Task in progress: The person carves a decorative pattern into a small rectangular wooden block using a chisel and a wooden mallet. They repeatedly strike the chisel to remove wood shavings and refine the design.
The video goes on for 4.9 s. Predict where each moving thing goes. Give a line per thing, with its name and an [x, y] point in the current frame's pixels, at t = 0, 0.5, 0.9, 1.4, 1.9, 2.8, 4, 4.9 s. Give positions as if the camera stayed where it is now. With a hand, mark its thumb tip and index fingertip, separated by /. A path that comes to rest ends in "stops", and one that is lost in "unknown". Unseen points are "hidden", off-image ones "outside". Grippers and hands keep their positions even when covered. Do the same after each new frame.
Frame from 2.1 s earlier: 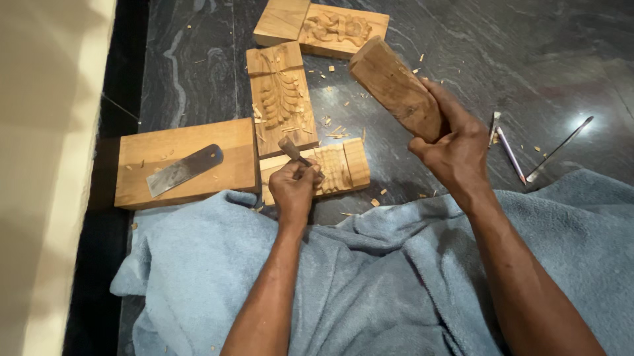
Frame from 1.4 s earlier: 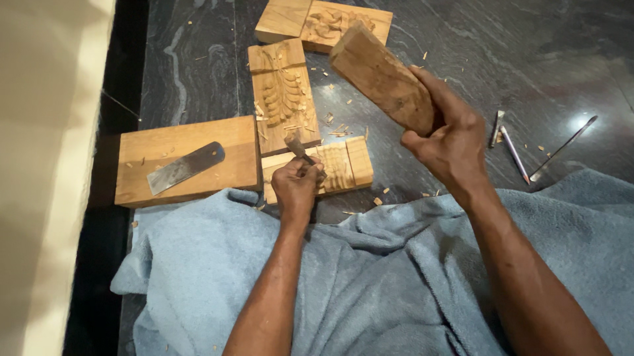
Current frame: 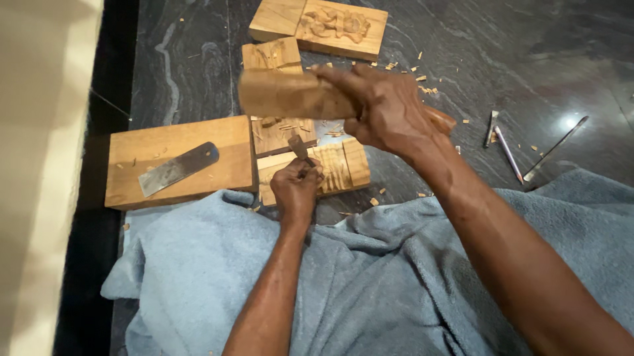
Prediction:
wooden block mallet: [309, 96] [310, 102] [320, 122] [409, 94] [400, 91] [325, 115] [404, 76] [346, 118]
small carving chisel with dark wooden handle: [306, 157] [309, 158] [314, 160] [296, 160] [308, 157] [314, 159] [310, 155] [323, 158]
left hand: [316, 167]/[318, 162] [317, 168]/[320, 165] [322, 170]/[321, 165] [314, 162]/[314, 159] [321, 162]/[321, 159] [323, 165]/[320, 159] [324, 160]/[322, 156] [329, 165]/[330, 155]
right hand: [351, 113]/[318, 70] [354, 122]/[324, 78] [364, 137]/[333, 100] [419, 140]/[436, 81] [414, 139]/[424, 79] [365, 130]/[337, 92] [423, 124]/[436, 62] [385, 139]/[368, 96]

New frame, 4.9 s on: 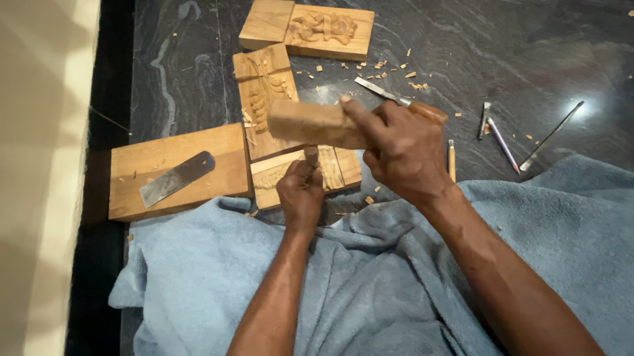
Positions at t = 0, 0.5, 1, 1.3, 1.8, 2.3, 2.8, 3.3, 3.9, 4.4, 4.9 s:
wooden block mallet: [327, 126] [381, 86] [390, 83] [389, 83] [374, 88] [353, 86] [315, 123] [318, 135] [366, 92] [369, 88] [312, 115]
small carving chisel with dark wooden handle: [312, 165] [273, 162] [294, 160] [298, 161] [299, 161] [301, 161] [306, 162] [313, 166] [298, 164] [304, 163] [309, 162]
left hand: [318, 171]/[318, 162] [293, 162]/[294, 163] [308, 163]/[309, 165] [313, 164]/[312, 166] [311, 166]/[310, 169] [312, 165]/[311, 167] [315, 169]/[309, 171] [319, 170]/[314, 175] [314, 167]/[313, 166] [319, 166]/[318, 164] [321, 168]/[321, 166]
right hand: [368, 144]/[346, 104] [400, 133]/[412, 68] [408, 132]/[419, 69] [407, 131]/[416, 69] [397, 134]/[402, 70] [382, 130]/[381, 64] [358, 135]/[327, 98] [362, 145]/[334, 112] [394, 136]/[394, 75] [399, 132]/[399, 73] [357, 127]/[333, 95]

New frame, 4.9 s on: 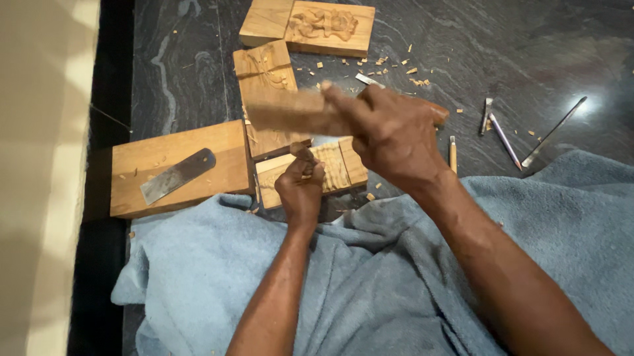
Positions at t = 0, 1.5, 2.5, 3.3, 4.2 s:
wooden block mallet: [309, 113] [373, 74] [411, 89] [409, 91] [388, 89]
small carving chisel with dark wooden handle: [307, 160] [303, 161] [291, 160] [290, 161] [282, 158]
left hand: [320, 166]/[319, 163] [315, 166]/[316, 167] [307, 169]/[305, 166] [308, 167]/[306, 164] [295, 165]/[297, 161]
right hand: [354, 124]/[329, 92] [402, 120]/[406, 55] [423, 138]/[437, 78] [422, 141]/[435, 81] [410, 144]/[414, 83]

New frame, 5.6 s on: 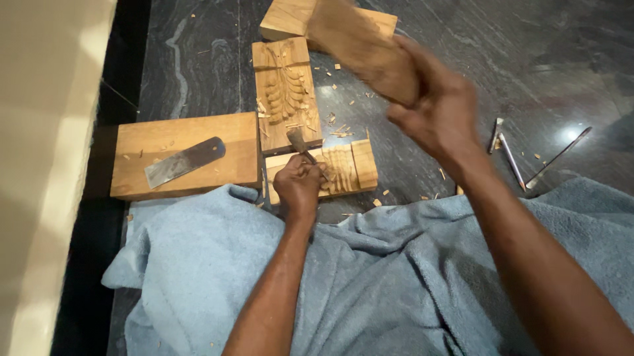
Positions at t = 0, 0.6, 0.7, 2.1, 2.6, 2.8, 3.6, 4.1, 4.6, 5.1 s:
wooden block mallet: [368, 53] [303, 81] [310, 98] [428, 97] [420, 94] [417, 94] [332, 112] [320, 92] [359, 100] [377, 85]
right hand: [393, 110]/[399, 41] [354, 101]/[314, 66] [356, 103]/[316, 69] [439, 145]/[454, 92] [435, 145]/[447, 86] [432, 145]/[444, 86] [372, 113]/[345, 81] [358, 111]/[331, 75] [397, 132]/[382, 82] [412, 125]/[407, 70]

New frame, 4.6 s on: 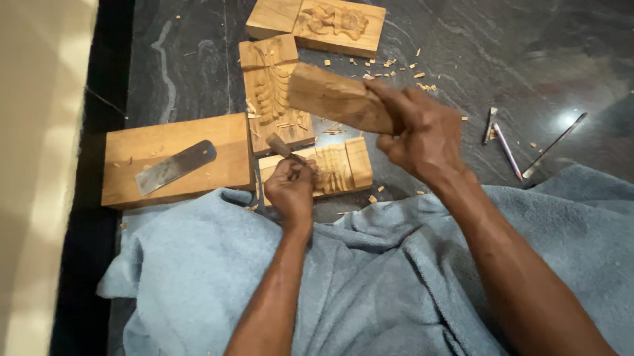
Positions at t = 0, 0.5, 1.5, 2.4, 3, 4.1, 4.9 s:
wooden block mallet: [347, 101] [364, 86] [334, 121] [402, 92] [391, 98] [338, 82] [314, 121]
small carving chisel with dark wooden handle: [291, 156] [304, 156] [312, 158] [303, 159] [300, 159] [304, 158] [306, 160]
left hand: [309, 164]/[310, 164] [318, 168]/[317, 168] [322, 169]/[318, 166] [318, 169]/[316, 172] [315, 167]/[315, 174] [316, 168]/[314, 171] [315, 173]/[314, 175]
right hand: [387, 132]/[369, 82] [402, 125]/[393, 69] [377, 128]/[348, 96] [422, 141]/[434, 79] [413, 145]/[421, 85] [381, 123]/[367, 64] [357, 123]/[326, 94]

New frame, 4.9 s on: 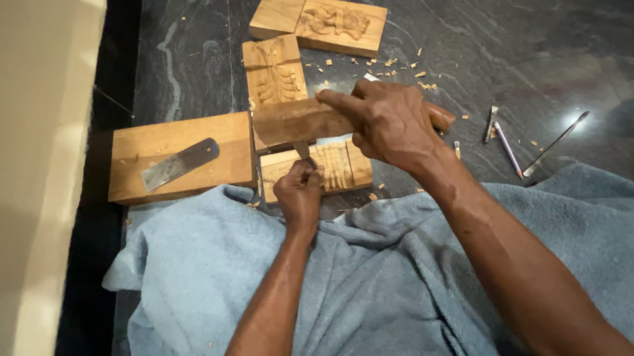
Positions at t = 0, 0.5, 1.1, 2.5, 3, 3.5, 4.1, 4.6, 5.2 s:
wooden block mallet: [313, 120] [316, 106] [407, 71] [306, 106] [310, 112] [334, 104] [424, 86] [413, 92] [349, 92]
small carving chisel with dark wooden handle: [306, 158] [313, 158] [302, 157] [304, 156] [305, 157] [315, 162] [293, 161] stops
right hand: [355, 121]/[324, 93] [363, 121]/[333, 79] [419, 124]/[438, 62] [345, 108]/[313, 80] [350, 114]/[319, 85] [374, 124]/[357, 84] [431, 140]/[452, 83] [422, 144]/[441, 85] [379, 138]/[376, 79]

